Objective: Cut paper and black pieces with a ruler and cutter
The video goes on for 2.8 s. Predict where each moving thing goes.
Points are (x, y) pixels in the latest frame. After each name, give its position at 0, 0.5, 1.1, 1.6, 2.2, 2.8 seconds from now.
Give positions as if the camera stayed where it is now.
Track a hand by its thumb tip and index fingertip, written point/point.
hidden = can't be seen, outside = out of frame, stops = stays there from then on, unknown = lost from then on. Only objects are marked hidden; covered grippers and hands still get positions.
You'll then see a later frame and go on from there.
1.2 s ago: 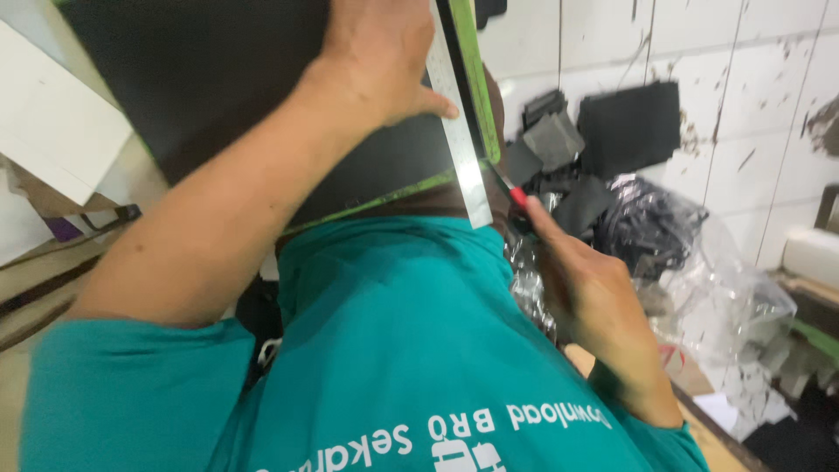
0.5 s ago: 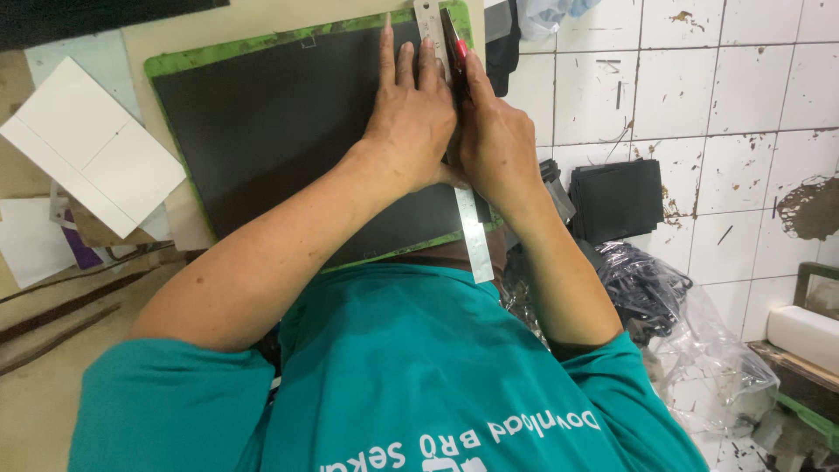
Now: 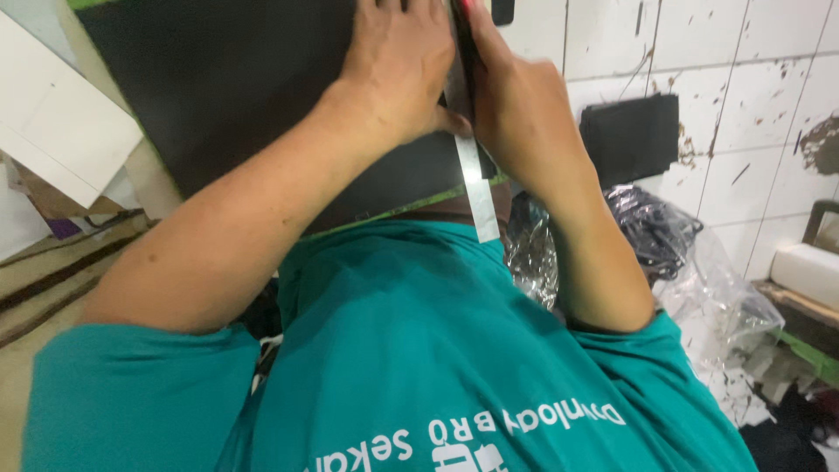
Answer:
red utility cutter: (468, 7) (514, 209) (503, 65) (511, 56) (508, 28) outside
narrow black offcut strip: (480, 97) (480, 97) (464, 32) (481, 34) (475, 41) hidden
left hand: (466, 131)/(432, 10) (465, 127)/(418, 65) (464, 131)/outside stops
right hand: (481, 84)/outside (536, 278)/(528, 215) (477, 118)/(501, 105) (492, 110)/(512, 118) (505, 91)/(505, 63) (478, 28)/outside

